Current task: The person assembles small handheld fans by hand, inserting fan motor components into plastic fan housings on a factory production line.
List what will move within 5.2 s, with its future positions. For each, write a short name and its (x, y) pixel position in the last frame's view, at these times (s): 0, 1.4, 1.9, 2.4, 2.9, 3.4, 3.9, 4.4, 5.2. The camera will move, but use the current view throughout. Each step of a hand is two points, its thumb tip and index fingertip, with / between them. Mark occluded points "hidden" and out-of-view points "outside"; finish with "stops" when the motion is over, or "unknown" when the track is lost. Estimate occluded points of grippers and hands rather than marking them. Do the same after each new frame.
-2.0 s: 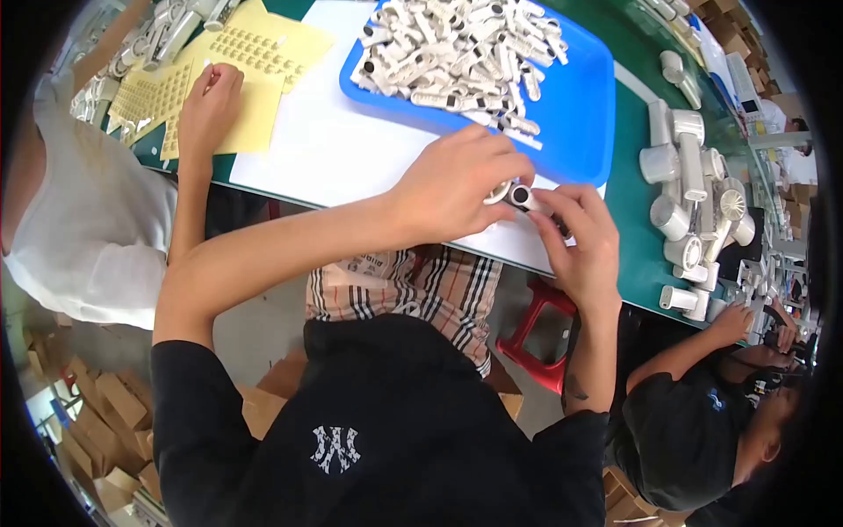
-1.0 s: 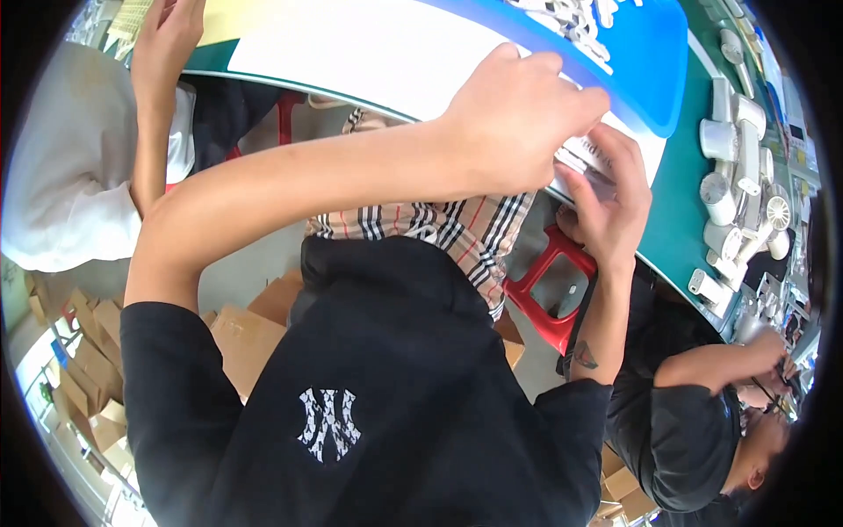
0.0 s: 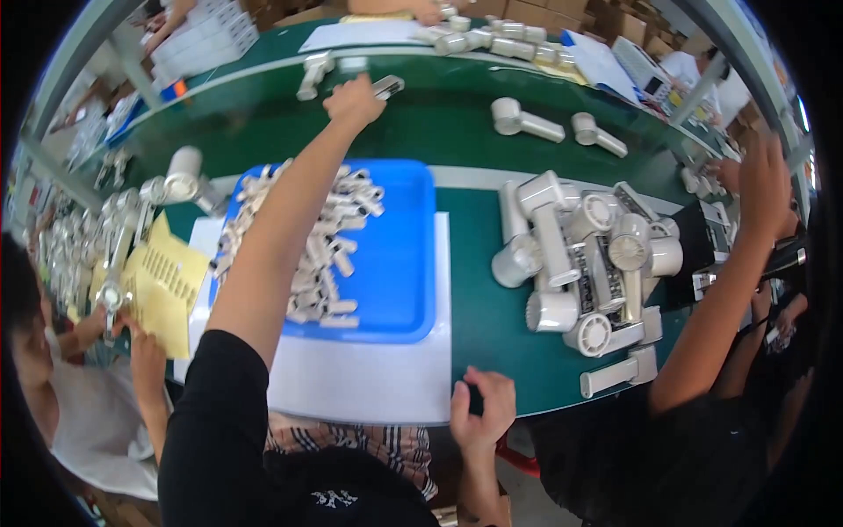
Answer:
white handheld fan: (375, 92) (286, 78) stops
white handheld fan: (524, 121) (333, 389) (357, 392) (366, 401) (372, 377) (385, 374) (377, 377) (388, 387) (360, 319)
white handle cover with black circle: hidden hidden (391, 315) (397, 366) (390, 369) (393, 371) (383, 377) (383, 401) hidden
left hand: (385, 104)/(368, 85) (293, 404)/(296, 380) (327, 390)/(332, 350) (347, 398)/(337, 373) (365, 386)/(365, 358) (367, 384)/(367, 349) (366, 386)/(364, 368) (361, 398)/(353, 393) (316, 345)/(325, 292)
right hand: (458, 382)/(470, 372) (384, 202)/(381, 190) (390, 327)/(387, 282) (387, 379)/(408, 356) (394, 380)/(382, 355) (400, 381)/(387, 359) (392, 386)/(381, 370) (391, 405)/(384, 358) (431, 391)/(486, 311)

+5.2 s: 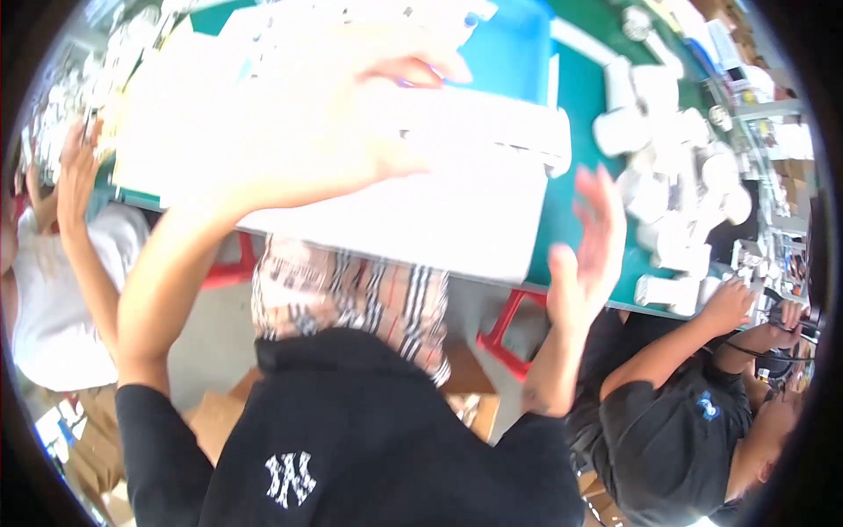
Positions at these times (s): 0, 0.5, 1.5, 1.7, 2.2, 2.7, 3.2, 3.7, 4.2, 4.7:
white handheld fan: (474, 129) outside outside stops
white handheld fan: (651, 37) (651, 37) (451, 5) (370, 142) (427, 208) (431, 203) (437, 205) (450, 207) (452, 202) (442, 221)
white handle cover with black circle: hidden hidden hidden hidden (480, 119) (445, 206) (473, 189) (457, 205) (458, 200) (438, 233)
left hand: (412, 147)/(454, 74) outside (410, 37)/outside (326, 185)/(330, 87) (392, 228)/(407, 174) (422, 217)/(436, 186) (426, 221)/(444, 180) (431, 223)/(449, 188) (431, 221)/(451, 191) (434, 237)/(439, 202)
right hand: (533, 243)/(600, 172) (548, 252)/(559, 245) (521, 97)/(521, 84) (460, 59)/(460, 42) (497, 136)/(492, 119) (444, 221)/(447, 196) (461, 205)/(467, 172) (457, 219)/(462, 195) (469, 217)/(471, 192) (441, 244)/(451, 196)

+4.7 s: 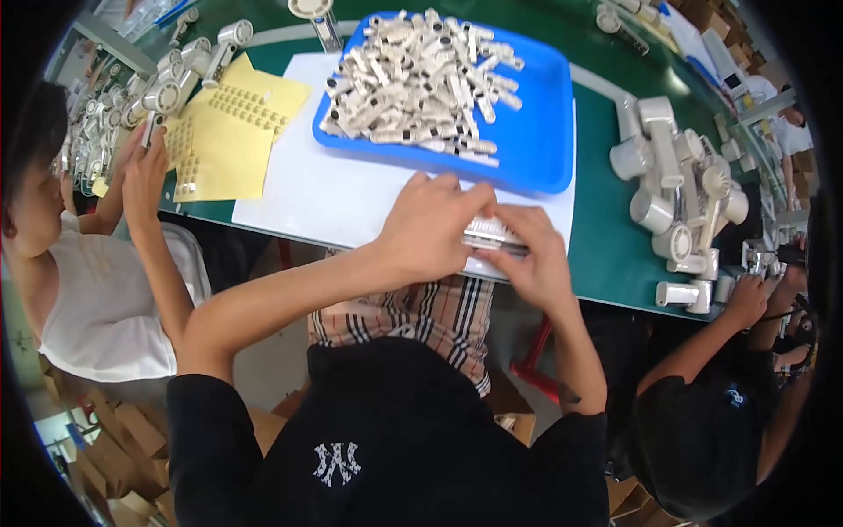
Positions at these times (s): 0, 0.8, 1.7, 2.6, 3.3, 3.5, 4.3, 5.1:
white handheld fan: (483, 232) outside outside stops
white handheld fan: hidden hidden (645, 126) (445, 234) (486, 241) (496, 248) (505, 208) (498, 235)
white handle cover with black circle: hidden hidden hidden hidden (598, 172) (578, 221) (517, 208) (488, 243)
left hand: (479, 246)/(483, 214) (521, 7)/outside (669, 168)/(649, 143) (405, 254)/(435, 217) (465, 230)/(503, 183) (482, 214)/(534, 211) (477, 224)/(500, 187) (472, 243)/(481, 221)
right hand: (485, 253)/(492, 208) (577, 269)/(586, 260) (567, 240)/(573, 239) (538, 115)/(535, 99) (602, 181)/(600, 154) (588, 230)/(585, 201) (519, 228)/(519, 200) (499, 249)/(505, 200)

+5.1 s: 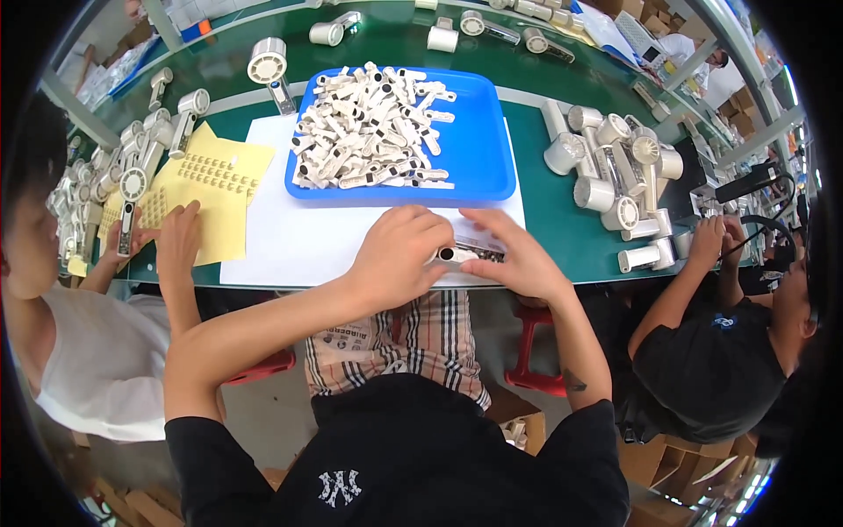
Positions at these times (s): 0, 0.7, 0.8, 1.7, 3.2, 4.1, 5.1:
white handheld fan: (464, 249) (440, 116) (436, 78) (360, 44) hidden hidden hidden
white handheld fan: (487, 26) (487, 26) (487, 26) (471, 34) (444, 239) (451, 232) (430, 245)
white handle cover with black circle: hidden hidden hidden hidden (460, 231) (456, 230) (441, 244)
left hand: (443, 259)/(447, 237) (442, 149)/(424, 105) (441, 109)/(418, 69) (463, 44)/(464, 31) (429, 258)/(441, 223) (438, 248)/(445, 221) (423, 260)/(434, 233)
right hand: (468, 259)/(463, 216) (520, 244)/(527, 214) (537, 239)/(546, 215) (539, 254)/(540, 247) (471, 230)/(461, 215) (471, 241)/(456, 220) (442, 265)/(461, 251)

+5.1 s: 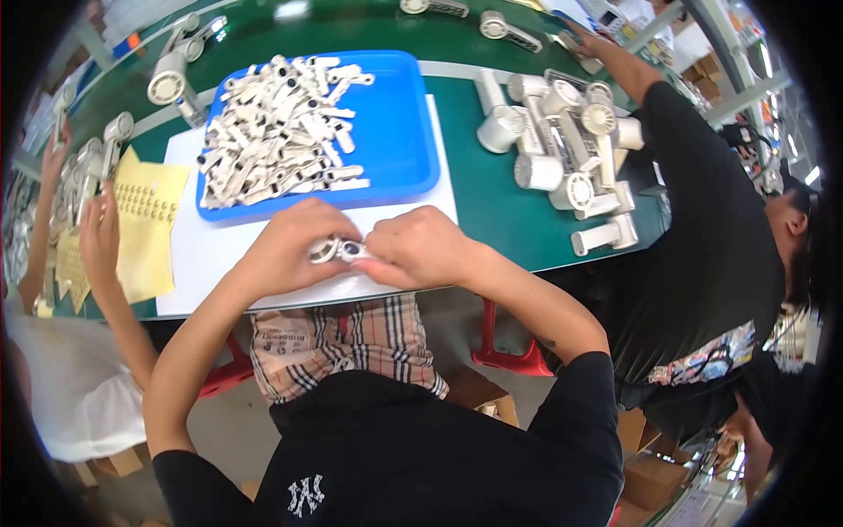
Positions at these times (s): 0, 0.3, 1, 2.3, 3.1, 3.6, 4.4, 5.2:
white handheld fan: (349, 250) (369, 233) (377, 232) (394, 215) (288, 18) stops
white handheld fan: (432, 5) (432, 5) (432, 5) (432, 5) (432, 5) outside (372, 285) (351, 261)
white handle cover with black circle: (358, 250) (389, 220) (389, 227) (391, 228) hidden hidden hidden hidden
left hand: (342, 269)/(349, 239) (361, 251)/(369, 215) (372, 246)/(372, 219) (378, 238)/(373, 189) outside outside (348, 315)/(354, 257) (343, 283)/(334, 235)
right hand: (361, 274)/(382, 254) (400, 229)/(390, 204) (399, 236)/(390, 218) (434, 228)/(444, 165) (476, 258)/(474, 251) (586, 192)/(578, 166) unknown

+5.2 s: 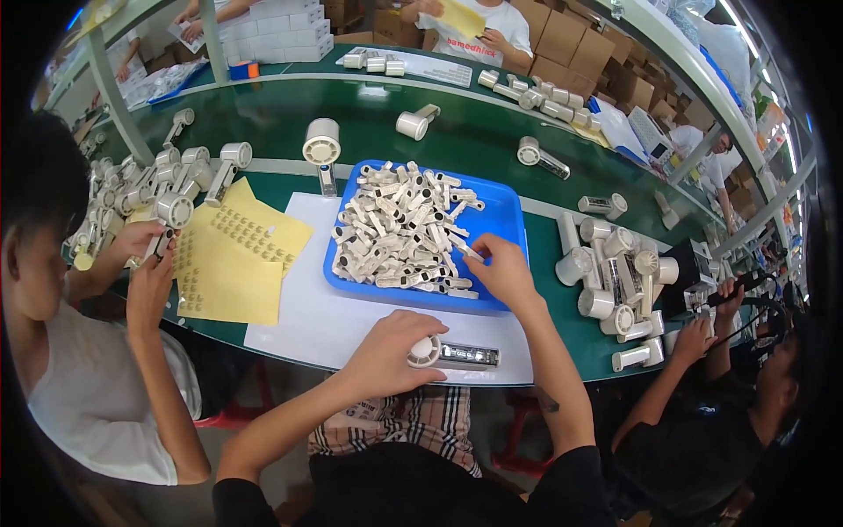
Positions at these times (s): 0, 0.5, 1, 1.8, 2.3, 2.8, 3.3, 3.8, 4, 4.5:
white handheld fan: (450, 353) (462, 345) (457, 349) (474, 370) (434, 320) (456, 112) (434, 117) stops
white handheld fan: (541, 157) (541, 157) (541, 157) (541, 157) (541, 157) (541, 157) (514, 143) (499, 106) (399, 214) (402, 334)
white handle cover with black circle: (469, 252) (472, 341) (465, 343) hidden hidden hidden hidden hidden hidden hidden
left hand: (442, 368)/(445, 330) (444, 356)/(457, 325) (449, 356)/(455, 333) (457, 372)/(468, 343) (449, 342)/(435, 298) (451, 130)/(442, 115) (513, 168)/(506, 138) (519, 163)/(501, 117) (454, 270)/(432, 206) (410, 359)/(392, 325)
right hand: (465, 259)/(475, 253) (476, 348)/(477, 333) (473, 352)/(471, 341) (475, 375)/(475, 344) (538, 352)/(538, 313) (503, 368)/(509, 359) (515, 374)/(515, 372) (522, 346)/(522, 350) (514, 270)/(512, 264) (467, 224)/(460, 209)

